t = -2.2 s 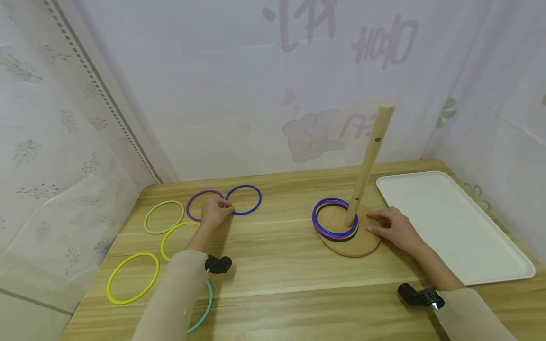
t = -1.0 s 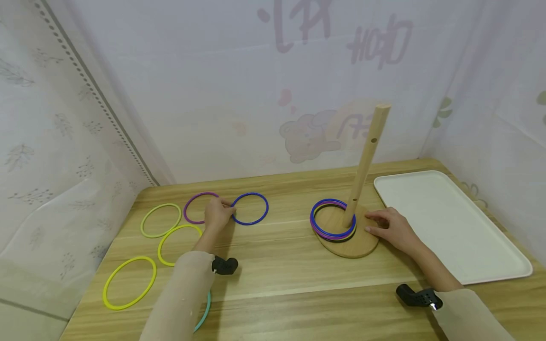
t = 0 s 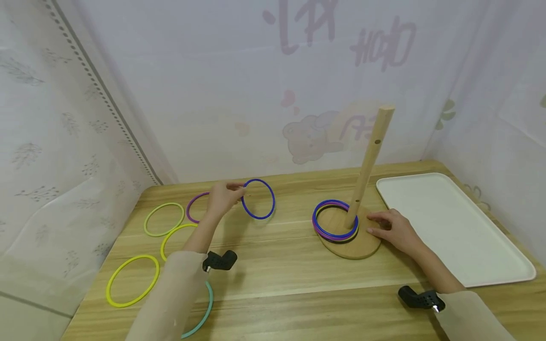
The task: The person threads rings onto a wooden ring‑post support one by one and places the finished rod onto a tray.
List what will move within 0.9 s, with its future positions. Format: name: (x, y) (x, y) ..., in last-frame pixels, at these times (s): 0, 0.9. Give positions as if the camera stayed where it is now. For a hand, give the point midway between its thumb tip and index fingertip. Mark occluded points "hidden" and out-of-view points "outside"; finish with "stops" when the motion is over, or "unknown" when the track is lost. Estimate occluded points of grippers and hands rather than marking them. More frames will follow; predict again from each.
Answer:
blue plastic ring: (258, 199) (354, 98)
left hand: (239, 187) (311, 85)

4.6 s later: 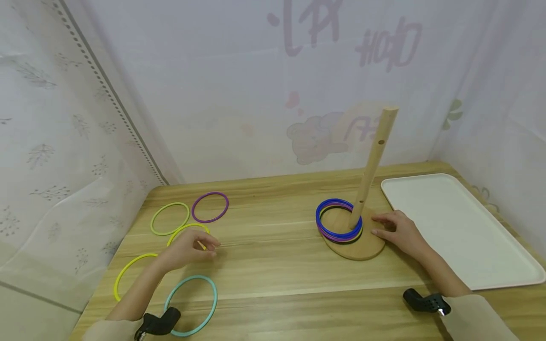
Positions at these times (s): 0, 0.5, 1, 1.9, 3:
turquoise plastic ring: (190, 306) (190, 306) (190, 306) (206, 278) (310, 160)
left hand: (210, 252) (189, 276) (182, 284) (187, 258) (283, 140)

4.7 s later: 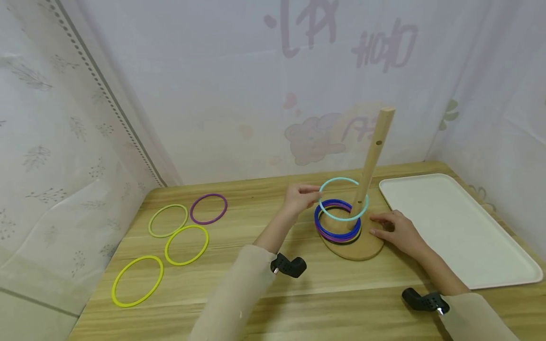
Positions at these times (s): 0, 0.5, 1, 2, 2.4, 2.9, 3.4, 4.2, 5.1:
turquoise plastic ring: (343, 199) (338, 212) stops
yellow plastic ring: (187, 244) (187, 244) (187, 244) (187, 244) (187, 244) (187, 244) (187, 244) (188, 244) (195, 237)
left hand: (317, 193) (314, 204) (313, 210) (276, 207) (224, 215) (178, 228) (162, 240) (163, 242) (171, 226)

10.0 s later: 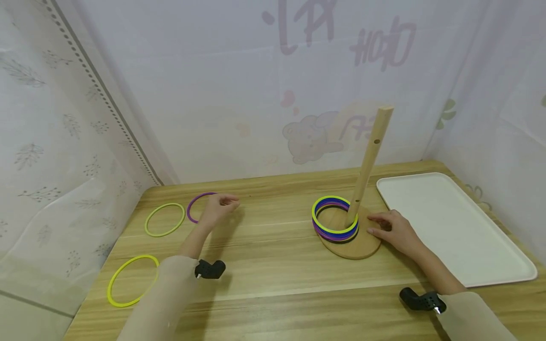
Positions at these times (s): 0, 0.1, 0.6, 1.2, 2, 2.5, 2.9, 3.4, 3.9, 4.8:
purple plastic ring: (206, 207) (206, 207) (206, 207) (206, 207) (212, 212) (212, 215) (214, 216) (222, 208) (259, 169) hidden
left hand: (231, 203) (217, 205) (185, 216) (186, 218) (188, 217) (188, 216) (188, 212) (199, 200) (234, 157) unknown

